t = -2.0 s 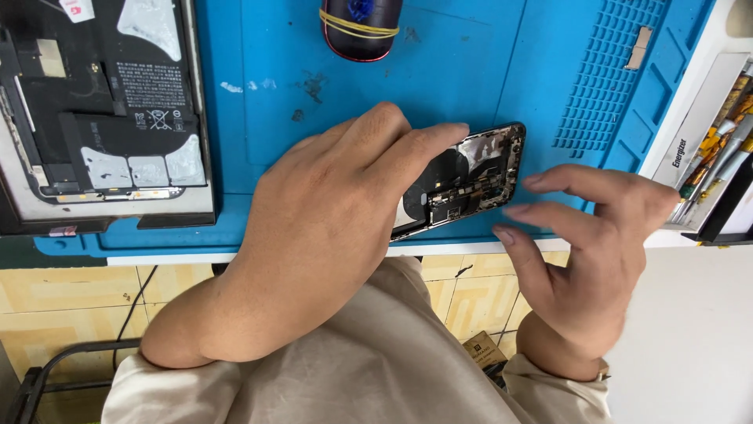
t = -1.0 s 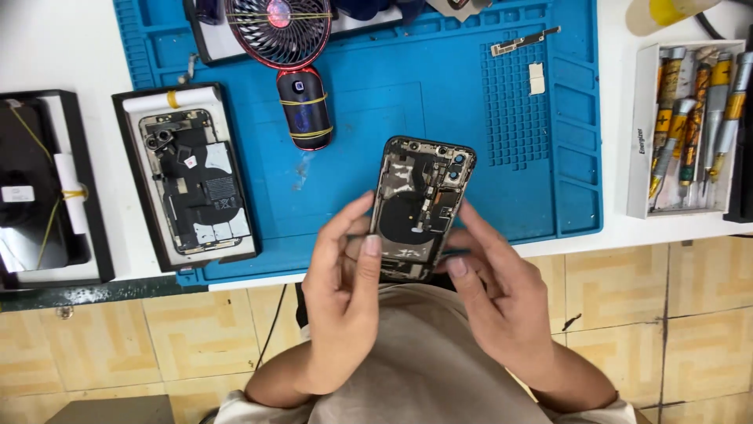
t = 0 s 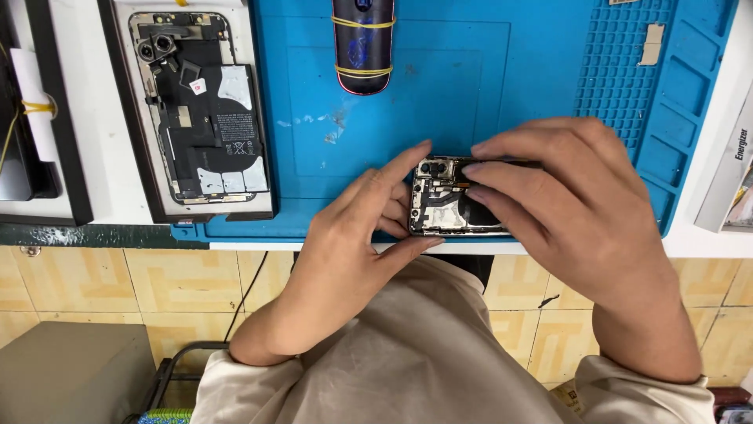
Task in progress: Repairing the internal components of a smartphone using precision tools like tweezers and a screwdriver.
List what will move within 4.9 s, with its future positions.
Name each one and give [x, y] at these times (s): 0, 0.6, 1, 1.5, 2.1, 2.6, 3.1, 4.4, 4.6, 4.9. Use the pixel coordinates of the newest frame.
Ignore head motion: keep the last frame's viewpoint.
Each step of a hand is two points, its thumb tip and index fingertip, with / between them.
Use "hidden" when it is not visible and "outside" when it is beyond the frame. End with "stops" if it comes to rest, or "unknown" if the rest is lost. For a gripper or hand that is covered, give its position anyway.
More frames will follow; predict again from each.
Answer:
opened smartphone chassis without battery: [476, 197] [462, 203] [461, 207] [466, 209] [465, 201] [458, 204] [461, 201] [436, 206] [434, 212] [445, 216]
right hand: [475, 183]/[475, 168] [454, 183]/[453, 171] [456, 177]/[470, 182] [481, 176]/[468, 176] [462, 193]/[453, 179] [485, 192]/[457, 176] [479, 187]/[456, 189] [501, 187]/[461, 194] [514, 195]/[463, 200] [517, 188]/[475, 193]

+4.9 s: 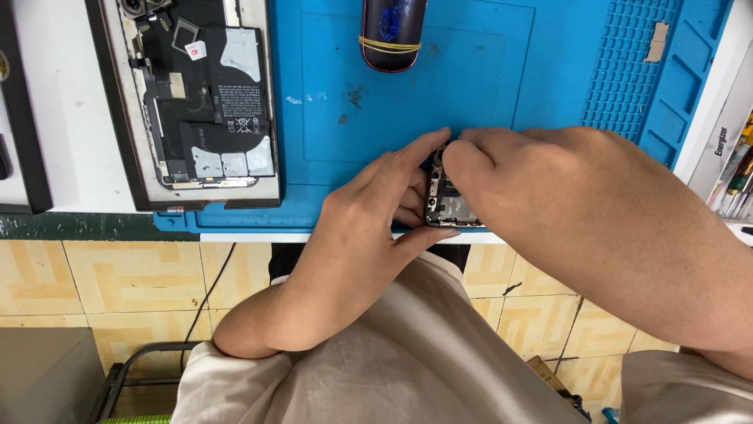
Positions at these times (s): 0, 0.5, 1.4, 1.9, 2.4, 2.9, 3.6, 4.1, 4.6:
opened smartphone chassis without battery: [464, 203] [454, 195] [455, 200] [492, 198] [516, 188] [514, 185] [524, 175] [527, 169] [536, 174]
left hand: [452, 237]/[444, 137] [454, 235]/[445, 137] [456, 238]/[444, 137] [451, 238]/[443, 139] [452, 232]/[458, 147] [464, 229]/[458, 140] [467, 222]/[459, 135] [459, 215]/[463, 123] [459, 222]/[463, 144]
right hand: [535, 175]/[495, 179] [535, 186]/[484, 184] [532, 180]/[488, 184] [523, 176]/[522, 187] [543, 211]/[584, 174] [523, 214]/[552, 186] [539, 212]/[554, 191] unknown

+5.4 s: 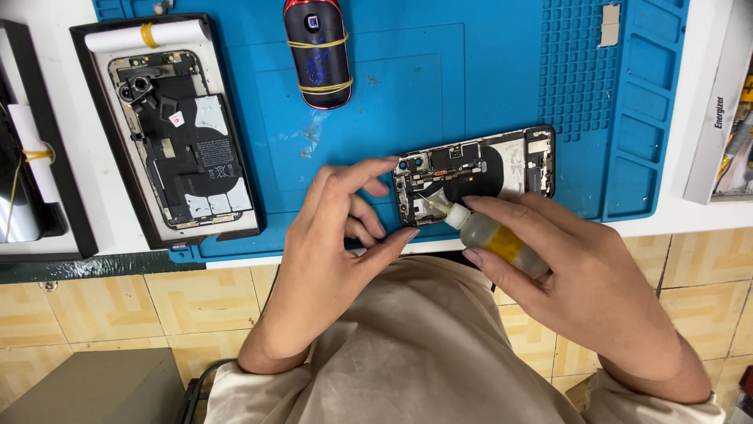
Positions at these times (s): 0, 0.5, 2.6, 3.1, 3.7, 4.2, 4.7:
needle-tip squeeze bottle with yellow band: [499, 241] [493, 231] outside hidden hidden hidden hidden
long metal tweezers: hidden hidden hidden hidden [670, 286] [493, 288] [485, 290]
right hand: [475, 259]/[472, 200] [475, 261]/[473, 203] outside unknown

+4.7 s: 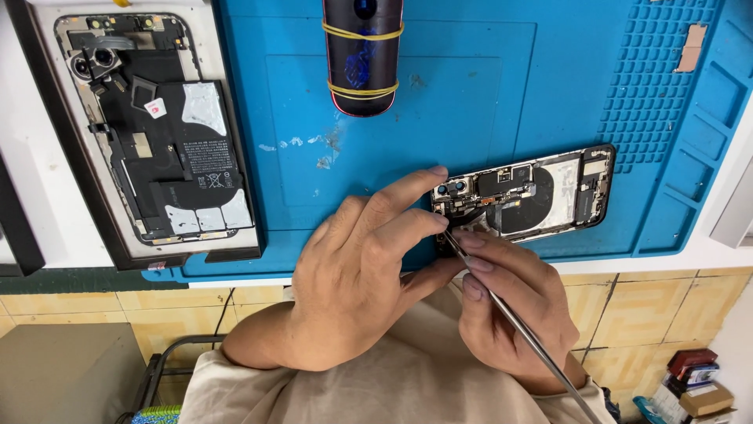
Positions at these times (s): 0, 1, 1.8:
long metal tweezers: [522, 329] [526, 330] [514, 313]

